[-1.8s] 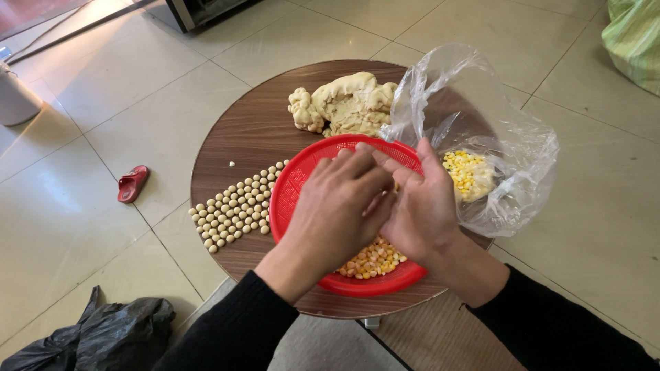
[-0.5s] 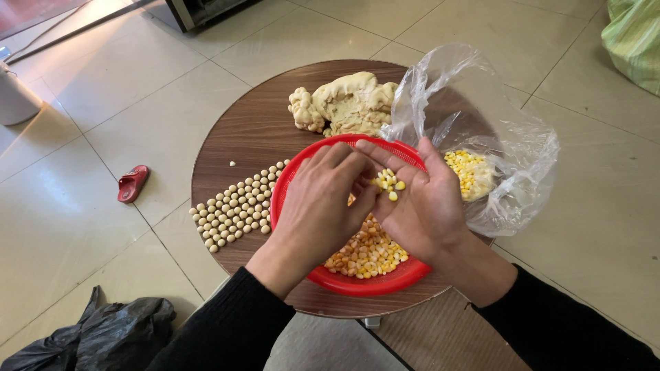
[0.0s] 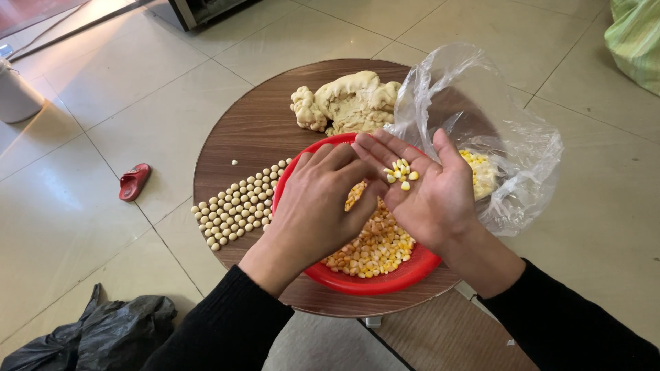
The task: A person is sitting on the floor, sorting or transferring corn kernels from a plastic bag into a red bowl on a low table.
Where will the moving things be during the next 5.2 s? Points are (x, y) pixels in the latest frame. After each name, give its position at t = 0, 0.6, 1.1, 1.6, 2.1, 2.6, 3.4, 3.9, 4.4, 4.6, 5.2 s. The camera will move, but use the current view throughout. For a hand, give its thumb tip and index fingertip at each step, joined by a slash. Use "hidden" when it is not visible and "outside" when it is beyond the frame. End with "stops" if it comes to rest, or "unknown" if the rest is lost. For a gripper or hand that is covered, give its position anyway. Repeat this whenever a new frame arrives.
small handful of corn kernels: (400, 173) (393, 180) (398, 175) (394, 179) (403, 175) (392, 184) (385, 191) (387, 197) (413, 180) (414, 186) (415, 202)
left hand: (382, 186)/(374, 184) (376, 179)/(372, 176) (379, 184)/(375, 180) (382, 186)/(370, 190) (376, 183)/(378, 178) (379, 186)/(372, 188) (384, 192)/(383, 184) (383, 191)/(374, 194) (349, 171)/(356, 165) (354, 172)/(354, 168) (376, 215)/(372, 220)
right hand: (437, 129)/(376, 134) (427, 132)/(364, 142) (433, 129)/(369, 135) (429, 132)/(363, 140) (437, 131)/(379, 137) (422, 136)/(360, 147) (410, 141)/(348, 154) (407, 144)/(345, 157) (417, 150)/(394, 149) (422, 146)/(434, 170) (402, 192)/(396, 183)

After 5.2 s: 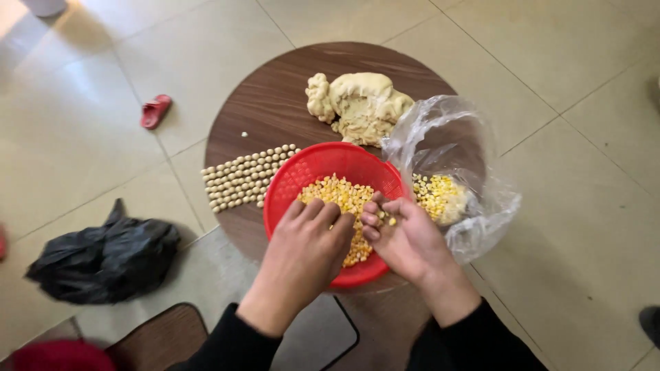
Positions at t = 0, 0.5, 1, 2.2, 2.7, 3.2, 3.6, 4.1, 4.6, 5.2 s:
small handful of corn kernels: (387, 217) (366, 197) (371, 210) hidden hidden hidden (369, 195) (356, 217) (374, 218) (366, 224)
left hand: (345, 230)/(340, 234) (340, 275)/(332, 258) (369, 295)/(358, 276) unknown
right hand: (379, 206)/(376, 197) (358, 171)/(350, 169) (364, 193)/(353, 190) unknown

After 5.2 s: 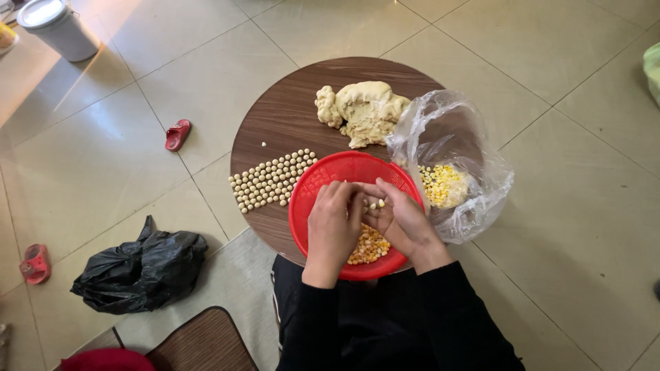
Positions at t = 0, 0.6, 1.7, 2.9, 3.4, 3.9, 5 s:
small handful of corn kernels: (375, 205) (378, 196) (380, 192) (374, 196) (388, 192) hidden hidden
left hand: (360, 197)/(361, 194) (356, 196)/(358, 186) (363, 201)/(365, 189) (366, 200)/(366, 192) (344, 186)/(347, 181) (370, 199)/(372, 189) (441, 168)/(405, 145)
right hand: (378, 175)/(353, 183) (399, 166)/(367, 170) (390, 176)/(367, 163) (383, 175)/(353, 171) (402, 166)/(366, 163) (390, 167)/(351, 169) (472, 186)/(482, 197)

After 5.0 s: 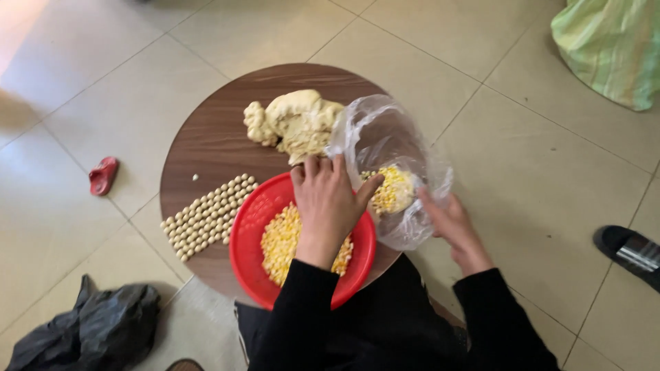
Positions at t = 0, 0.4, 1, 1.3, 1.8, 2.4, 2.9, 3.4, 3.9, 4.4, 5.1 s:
clear plastic bag of corn: (392, 173) (401, 148) (404, 163) (404, 154) (401, 153) (394, 167) (401, 158) stops
large handful of corn kernels: hidden hidden hidden hidden hidden hidden (403, 172) (353, 219) (351, 225) (347, 226) (355, 229)
left hand: (380, 180)/(341, 161) (363, 155)/(358, 110) (360, 163)/(349, 124) (367, 145)/(347, 113) (352, 152)/(354, 120) (344, 153)/(346, 126) (349, 159)/(346, 125) (344, 248)/(336, 228) (341, 251)/(338, 237) (344, 246)/(346, 239) (347, 226)/(345, 222)
right hand: (417, 187)/(430, 192) (421, 158)/(428, 139) (422, 207)/(460, 189) (382, 156)/(380, 152) (363, 183)/(361, 159) (376, 130)/(376, 140) (398, 150)/(397, 158) (352, 192)/(340, 192) (359, 200)/(336, 190) (353, 202)/(327, 193) (353, 194)/(318, 193)

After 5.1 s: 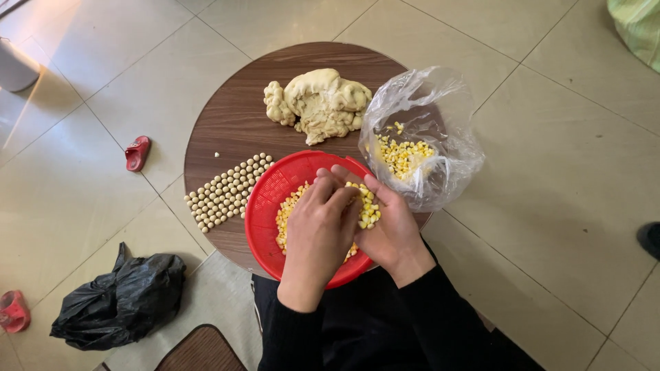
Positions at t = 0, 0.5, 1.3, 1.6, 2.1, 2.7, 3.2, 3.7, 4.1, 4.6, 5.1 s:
clear plastic bag of corn: (421, 138) (421, 138) (421, 138) (421, 138) (415, 145) (433, 130) (421, 139) stops
large handful of corn kernels: (365, 205) (367, 200) (370, 206) (388, 212) (440, 203) (415, 207) (353, 200) (350, 209) (362, 209) (472, 191) (377, 201)
left hand: (356, 202)/(355, 197) (353, 199)/(355, 195) (363, 207)/(359, 206) (387, 159)/(388, 165) (416, 123)/(416, 121) (425, 104)/(421, 107) (330, 214)/(327, 202) (340, 221)/(340, 210) (347, 198)/(347, 191) (406, 141)/(422, 130) (357, 208)/(362, 196)
right hand: (364, 170)/(330, 168) (369, 162)/(337, 159) (368, 167)/(335, 165) (395, 178)/(376, 177) (452, 184)/(435, 169) (414, 177)/(406, 181) (356, 174)/(336, 158) (353, 183)/(324, 166) (366, 184)/(342, 167) (491, 174)/(477, 149) (387, 176)/(364, 158)

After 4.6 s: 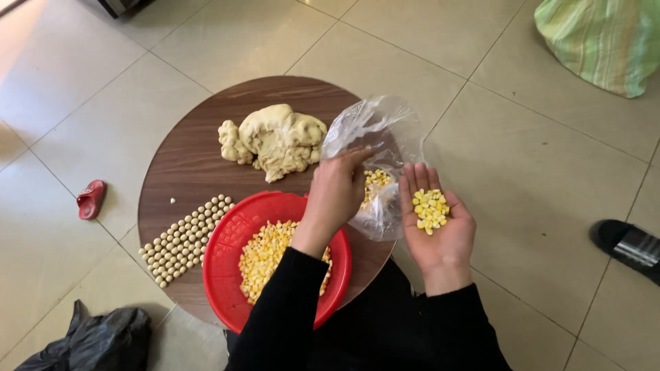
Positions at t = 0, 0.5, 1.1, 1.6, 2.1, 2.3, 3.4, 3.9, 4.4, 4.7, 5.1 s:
large handful of corn kernels: (430, 210) (339, 231) (316, 238) (324, 234) (317, 246) (318, 244) (320, 237) (325, 235) (315, 239) (324, 212) (320, 225)
left hand: (361, 167)/(376, 154) (313, 247)/(317, 234) (304, 267)/(304, 268) (268, 260)/(273, 246) (295, 261)/(295, 250) (290, 258)/(290, 253) (285, 259)/(281, 257) (274, 258)/(276, 249) (293, 244)/(298, 230) (254, 244)/(252, 254) (296, 262)/(292, 248)
right hand: (446, 192)/(431, 169) (346, 204)/(322, 188) (321, 213)/(299, 199) (330, 209)/(302, 193) (314, 221)/(285, 207) (318, 220)/(290, 206) (323, 213)/(297, 198) (331, 211)/(304, 195) (318, 214)/(287, 204) (325, 195)/(302, 179) (321, 202)/(293, 191)

